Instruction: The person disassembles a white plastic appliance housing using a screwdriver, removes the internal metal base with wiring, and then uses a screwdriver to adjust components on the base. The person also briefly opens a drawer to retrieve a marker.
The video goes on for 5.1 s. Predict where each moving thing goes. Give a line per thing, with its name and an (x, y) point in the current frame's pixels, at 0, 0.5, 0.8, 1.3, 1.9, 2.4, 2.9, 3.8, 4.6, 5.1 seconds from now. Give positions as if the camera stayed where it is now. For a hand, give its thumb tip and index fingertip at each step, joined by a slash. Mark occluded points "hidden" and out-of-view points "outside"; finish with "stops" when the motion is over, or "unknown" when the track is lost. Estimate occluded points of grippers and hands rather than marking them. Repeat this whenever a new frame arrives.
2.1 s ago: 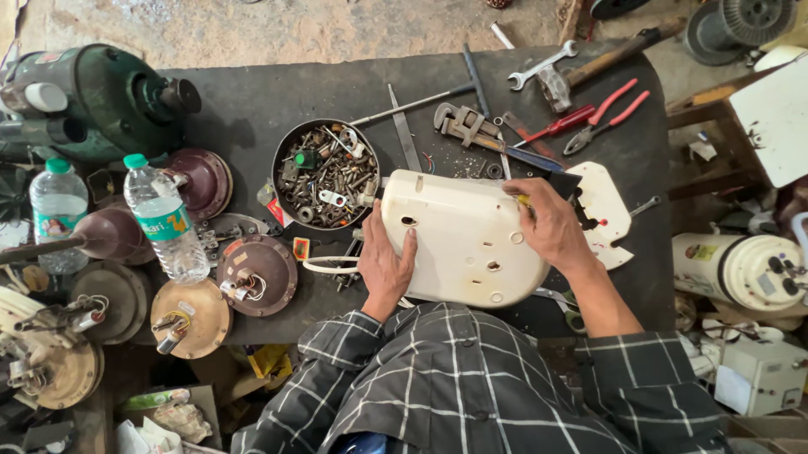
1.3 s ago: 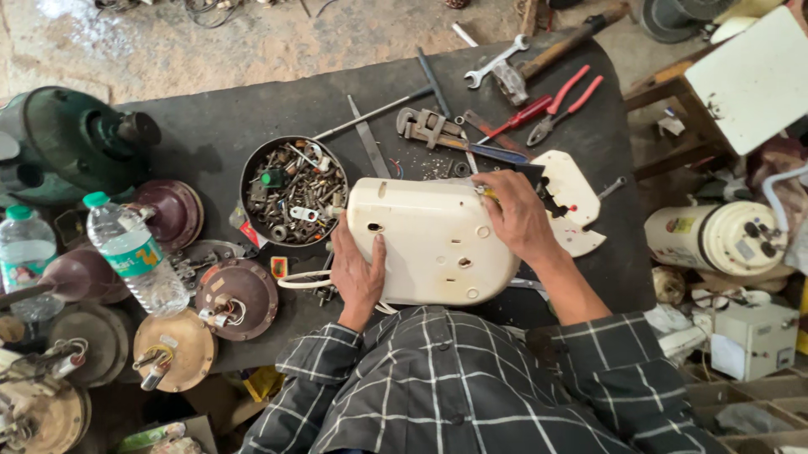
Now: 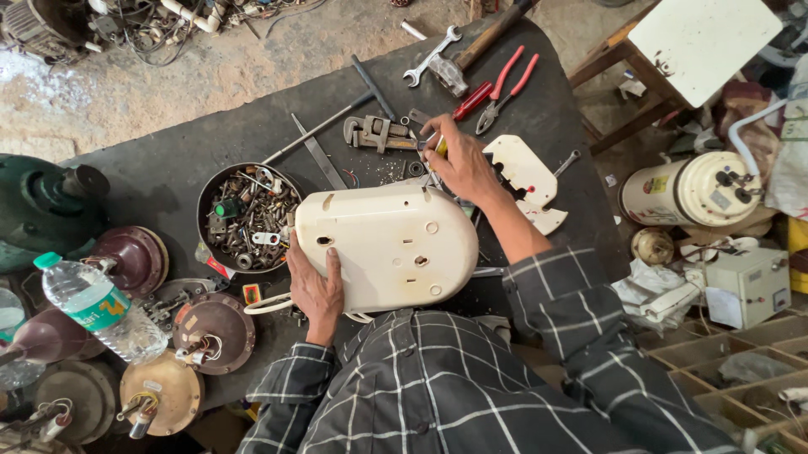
white plastic appliance housing: (386, 247) (365, 271) (361, 264) (356, 245) (353, 255) (349, 272) (264, 268) outside outside outside
yellow-handled screwdriver: (439, 150) (414, 162) (407, 161) (404, 165) (405, 182) (432, 160) (344, 178) outside hidden hidden
left hand: (333, 249)/(290, 230) (308, 278)/(265, 257) (305, 270)/(259, 251) (300, 253)/(256, 231) (298, 261)/(254, 240) (292, 278)/(247, 256) (206, 280)/(162, 257) outside outside outside
right hand: (427, 150)/(428, 131) (403, 161)/(405, 147) (398, 158)/(399, 142) (392, 154)/(387, 146) (396, 173)/(392, 162) (422, 161)/(422, 145) (331, 170)/(335, 158) outside outside outside

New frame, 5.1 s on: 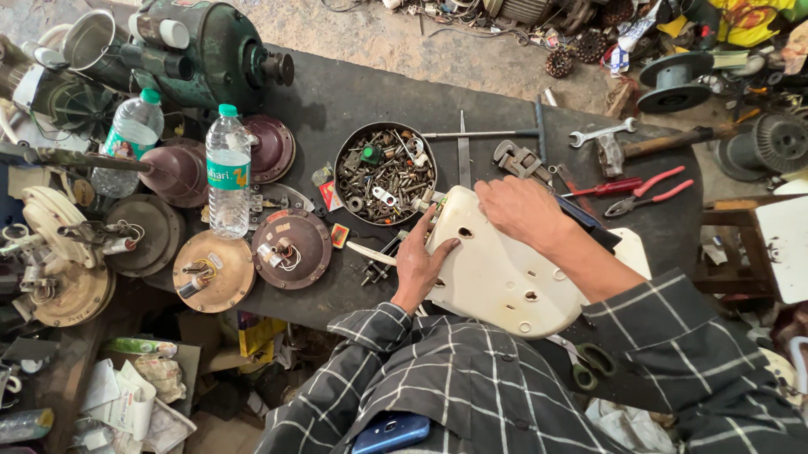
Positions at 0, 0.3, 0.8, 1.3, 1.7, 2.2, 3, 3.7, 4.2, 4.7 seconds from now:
white plastic appliance housing: (500, 265) (500, 282) (500, 283) (503, 279) (507, 274) stops
yellow-handled screwdriver: hidden hidden (481, 220) (486, 217) (493, 208) hidden hidden hidden hidden hidden
right hand: (485, 205)/(491, 198) (484, 223)/(485, 219) (478, 228)/(472, 209) (482, 221)/(470, 204) (486, 217)/(478, 193) (489, 214)/(498, 207) (482, 221)/(481, 203) (489, 212)/(482, 196) (490, 214)/(493, 199) (486, 211)/(492, 198)

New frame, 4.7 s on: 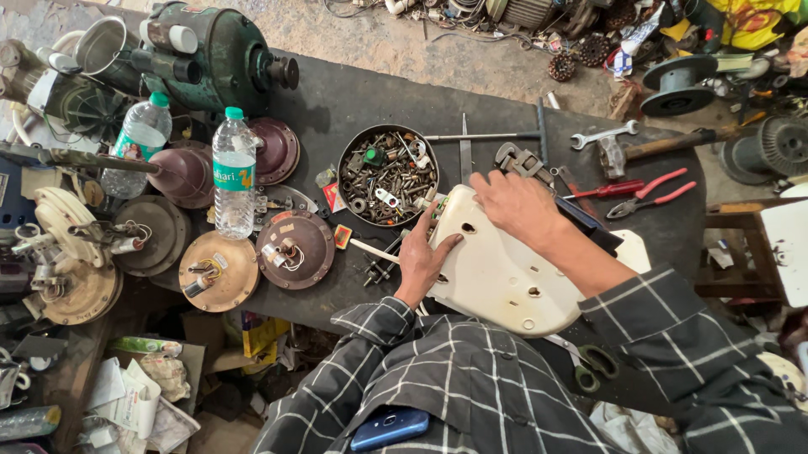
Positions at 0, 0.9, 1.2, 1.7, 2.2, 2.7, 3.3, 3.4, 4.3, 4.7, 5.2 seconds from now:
white plastic appliance housing: (504, 264) (500, 269) (504, 262) (500, 258) (503, 258) (502, 261) (503, 261) (502, 260) (509, 247) (515, 219) (518, 182)
yellow-handled screwdriver: hidden hidden hidden hidden hidden hidden hidden hidden (498, 165) (523, 131) (523, 103)
left hand: (461, 238)/(434, 201) (456, 245)/(430, 207) (461, 237)/(434, 200) (457, 234)/(430, 196) (460, 233)/(432, 195) (459, 235)/(432, 198) (459, 235)/(432, 197) (459, 234)/(433, 197) (466, 226)/(439, 189) (473, 200)/(447, 165) (478, 168)/(452, 136)
right hand: (478, 200)/(484, 187) (480, 210)/(487, 200) (486, 204)/(483, 195) (474, 201)/(461, 180) (482, 195)/(480, 188) (479, 205)/(468, 183) (483, 202)/(488, 185) (483, 193)/(488, 179) (492, 174)/(495, 155) (516, 132)/(529, 116) (517, 99)/(530, 87)

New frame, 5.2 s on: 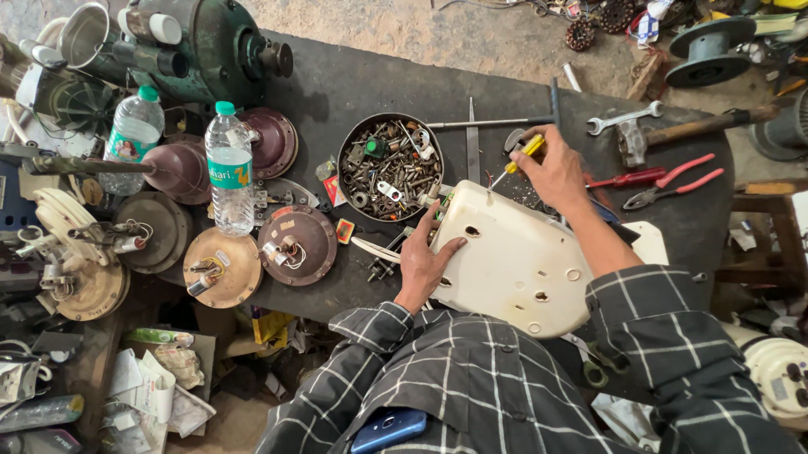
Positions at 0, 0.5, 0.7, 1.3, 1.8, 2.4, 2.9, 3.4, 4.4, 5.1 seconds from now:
white plastic appliance housing: (511, 261) (515, 249) (515, 240) (511, 225) (519, 217) (514, 264) (514, 264) outside outside outside
yellow-handled screwdriver: (521, 158) (524, 147) (524, 139) (530, 134) (546, 131) (719, 215) hidden hidden hidden hidden
left hand: (465, 241)/(436, 200) (470, 230)/(444, 189) (471, 222)/(445, 182) (487, 202)/(473, 128) (502, 185)/(503, 120) (586, 231)/(608, 184) (802, 379)/(796, 328) outside outside outside
right hand: (513, 154)/(530, 138) (518, 135)/(530, 124) (519, 131)/(529, 117) (525, 122)/(538, 110) (540, 117)/(556, 109) (714, 204)/(721, 179) outside outside outside outside

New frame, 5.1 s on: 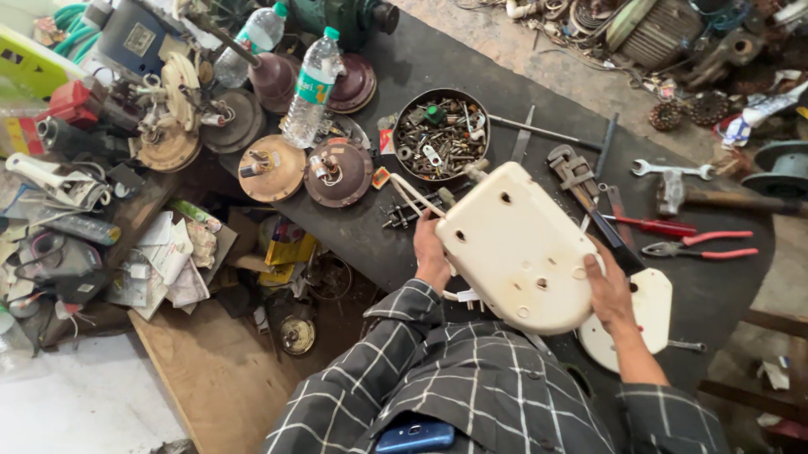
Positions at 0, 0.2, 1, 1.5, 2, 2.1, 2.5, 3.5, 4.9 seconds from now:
white plastic appliance housing: (520, 250) (514, 243) (509, 245) (507, 272) (493, 283) (492, 289) (507, 322) (495, 323) (486, 214)
metal tank base with wiring: hidden hidden (462, 180) (458, 211) (450, 218) (450, 221) (450, 239) (450, 239) (460, 170)
left hand: (439, 218)/(436, 204) (435, 212)/(433, 197) (421, 218)/(413, 204) (413, 231)/(411, 220) (410, 256)/(415, 246) (410, 263)/(416, 252) (431, 293)/(432, 273) (406, 235)/(403, 231) (438, 170)/(444, 128)
right hand: (587, 256)/(589, 238) (580, 247)/(578, 232) (565, 264)/(575, 232) (559, 321)/(580, 268) (535, 335)/(556, 272) (533, 344)/(554, 277) (562, 381)/(579, 314) (549, 300)/(535, 325) (455, 115)/(465, 103)

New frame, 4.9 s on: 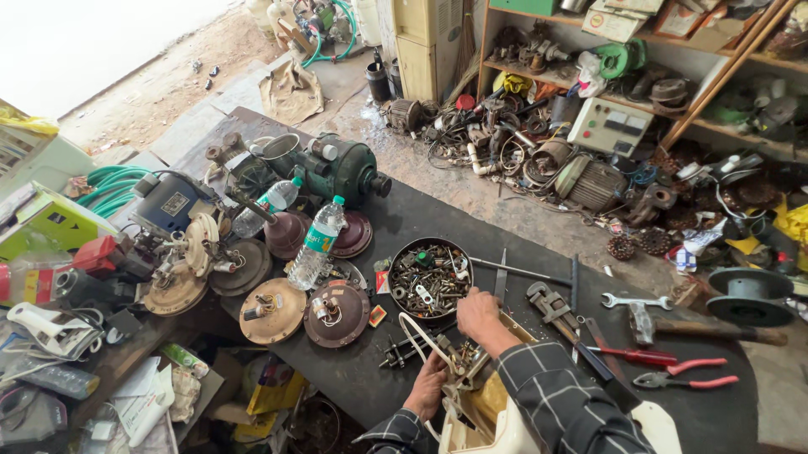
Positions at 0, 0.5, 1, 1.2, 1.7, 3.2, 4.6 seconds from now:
white plastic appliance housing: (505, 422) (498, 446) outside outside outside outside (518, 439)
metal tank base with wiring: (470, 363) (463, 386) (483, 446) outside outside outside (553, 357)
left hand: (453, 375)/(453, 331) (437, 412)/(432, 366) outside/(443, 437) outside/(488, 451) outside outside (473, 392)/(441, 354)
right hand: (462, 319)/(470, 307) (446, 347)/(458, 338) (471, 424)/(479, 403) (519, 446)/(523, 420) outside outside (556, 321)/(565, 314)

